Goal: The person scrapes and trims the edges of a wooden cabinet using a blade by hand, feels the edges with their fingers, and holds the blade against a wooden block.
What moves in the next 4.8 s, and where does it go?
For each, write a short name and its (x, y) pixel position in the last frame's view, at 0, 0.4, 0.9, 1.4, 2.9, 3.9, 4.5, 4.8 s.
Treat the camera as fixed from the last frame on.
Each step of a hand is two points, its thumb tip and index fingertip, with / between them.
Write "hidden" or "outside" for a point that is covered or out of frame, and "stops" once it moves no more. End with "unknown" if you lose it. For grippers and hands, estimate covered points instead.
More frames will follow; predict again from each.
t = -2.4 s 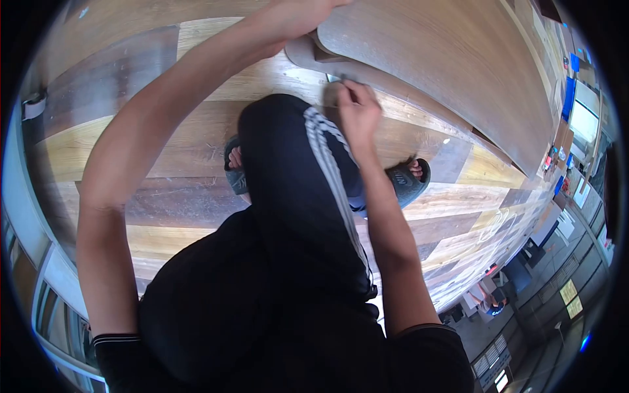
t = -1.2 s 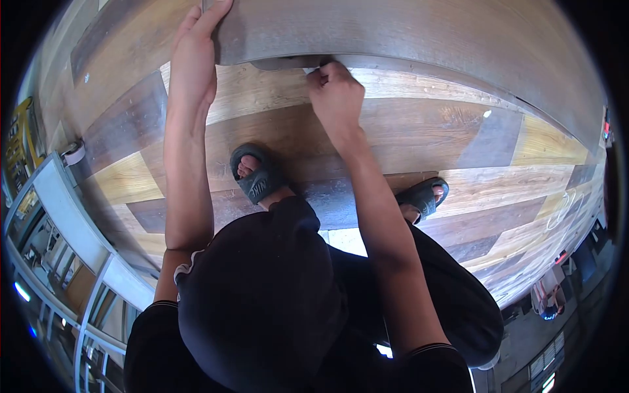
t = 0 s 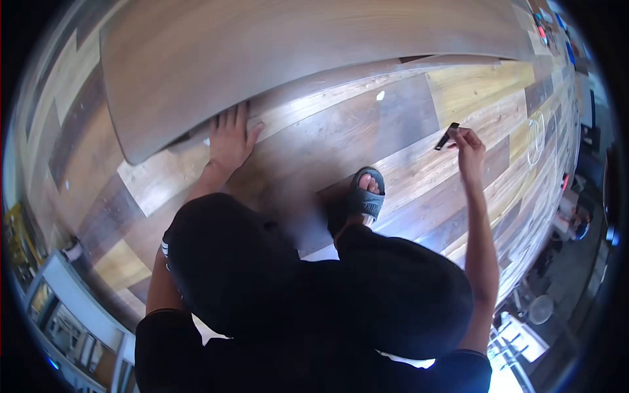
steel utility blade: (446, 137) (404, 178) (391, 180) (393, 184) (398, 186) (393, 186) (469, 112) (498, 64)
left hand: (260, 125)/(243, 97) (370, 105)/(383, 80) (433, 97)/(445, 79) (393, 104)/(404, 80) (474, 77)/(485, 74) (491, 78)/(496, 65) (441, 81)/(451, 66) (443, 80)/(449, 63)
right hand: (455, 130)/(450, 131) (414, 174)/(411, 176) (397, 177)/(394, 178) (399, 179)/(398, 179) (402, 182)/(399, 179) (398, 180)/(393, 177) (476, 113)/(469, 111) (497, 65)/(498, 66)

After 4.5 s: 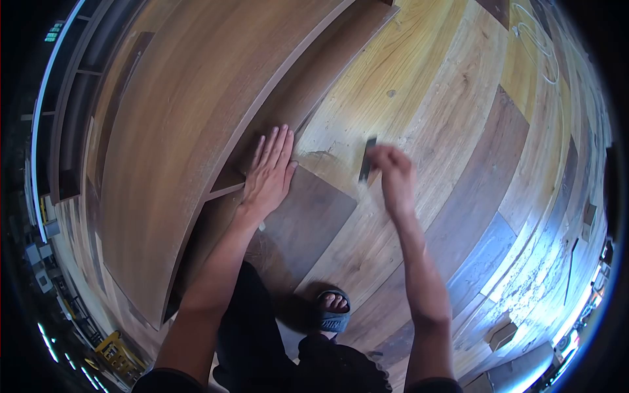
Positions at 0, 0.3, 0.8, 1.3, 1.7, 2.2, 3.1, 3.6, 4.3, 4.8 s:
steel utility blade: (368, 159) (384, 17) (350, 50) (275, 141) (254, 180) (230, 218) (195, 280) (190, 315) (200, 339) (226, 328)
left hand: (296, 161)/(290, 129) (294, 161)/(284, 129) (240, 321)/(242, 302) (206, 346)/(208, 338) (211, 351)/(214, 343) (215, 355)/(216, 345) (210, 363)/(210, 352) (199, 354)/(199, 347) (195, 337)/(195, 333) (195, 300)/(179, 296)
right hand: (377, 152)/(371, 152) (381, 20)/(388, 19) (351, 54)/(351, 49) (280, 147)/(280, 139) (257, 189)/(259, 181) (233, 223)/(233, 217) (199, 284)/(201, 283) (189, 314)/(187, 311) (198, 334)/(196, 332) (229, 329)/(227, 328)

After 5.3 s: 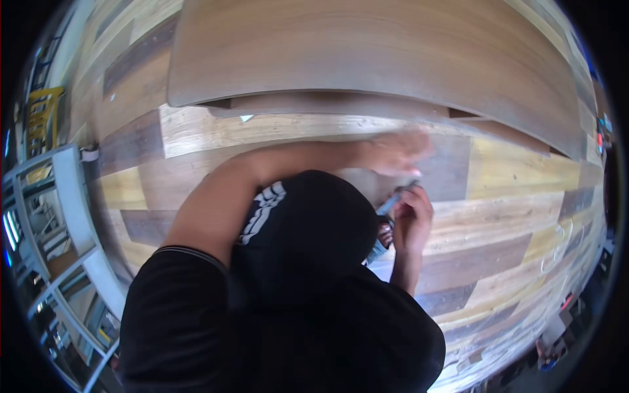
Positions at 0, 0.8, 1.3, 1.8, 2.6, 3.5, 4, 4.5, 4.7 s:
steel utility blade: (395, 198) (313, 178) (324, 165) (326, 156) (349, 153) (349, 142) (352, 128) (354, 124) (360, 123)
dark brown wooden block with green edge: hidden hidden hidden (327, 301) (432, 206) (328, 179) (329, 168) (331, 161) (339, 164)
left hand: (418, 174)/(432, 150) (264, 160)/(263, 168) (313, 171)/(316, 172) (322, 155)/(323, 155) (337, 157)/(344, 155) (338, 155)/(349, 155) (341, 136)/(349, 135) (346, 137)/(350, 136) (351, 141)/(356, 142)
right hand: (409, 196)/(406, 189) (311, 169)/(312, 172) (340, 175)/(338, 173) (319, 311)/(335, 301) (424, 210)/(443, 198) (361, 178)/(352, 146) (364, 173)/(376, 156) (348, 151)/(362, 145) (362, 150)/(369, 144)

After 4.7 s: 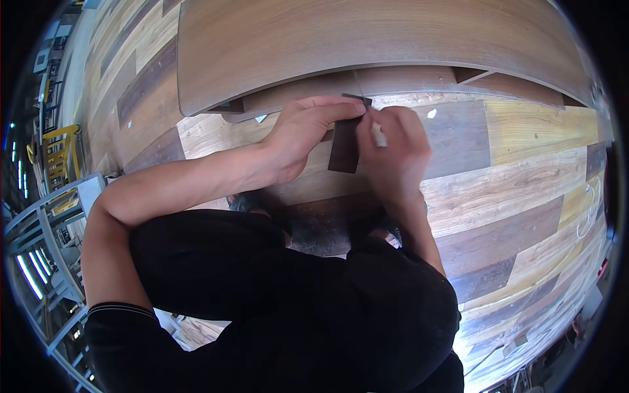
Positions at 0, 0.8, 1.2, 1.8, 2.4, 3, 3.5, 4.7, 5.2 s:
steel utility blade: (360, 91) (399, 121) (403, 119) (420, 118) (421, 121) (424, 128) (444, 125) (429, 125) (425, 122)
dark brown wooden block with green edge: (348, 135) (355, 95) (356, 98) (376, 91) (384, 92) (381, 101) (375, 92) (379, 100) (382, 93)
left hand: (354, 110)/(361, 111) (357, 59)/(381, 53) (358, 65)/(377, 56) (376, 82)/(375, 59) (363, 142)/(387, 49) (361, 151)/(383, 60) (375, 155)/(377, 70) (371, 148)/(382, 60) (360, 140)/(376, 54)
right hand: (367, 117)/(373, 110) (381, 125)/(376, 128) (384, 121)/(382, 127) (405, 117)/(397, 124) (407, 122)/(402, 131) (405, 131)/(400, 143) (434, 122)/(423, 130) (414, 123)/(405, 138) (409, 124)/(400, 134)

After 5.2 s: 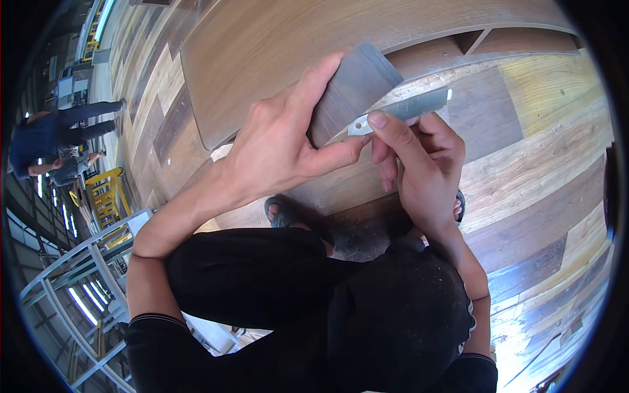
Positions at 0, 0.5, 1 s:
steel utility blade: (400, 111) (400, 106) (485, 138)
dark brown wooden block with green edge: (353, 93) (354, 96) (455, 119)
left hand: (346, 147)/(334, 56) (356, 145)/(342, 58) (454, 154)/(447, 105)
right hand: (379, 119)/(378, 132) (378, 117)/(378, 134) (469, 148)/(465, 153)

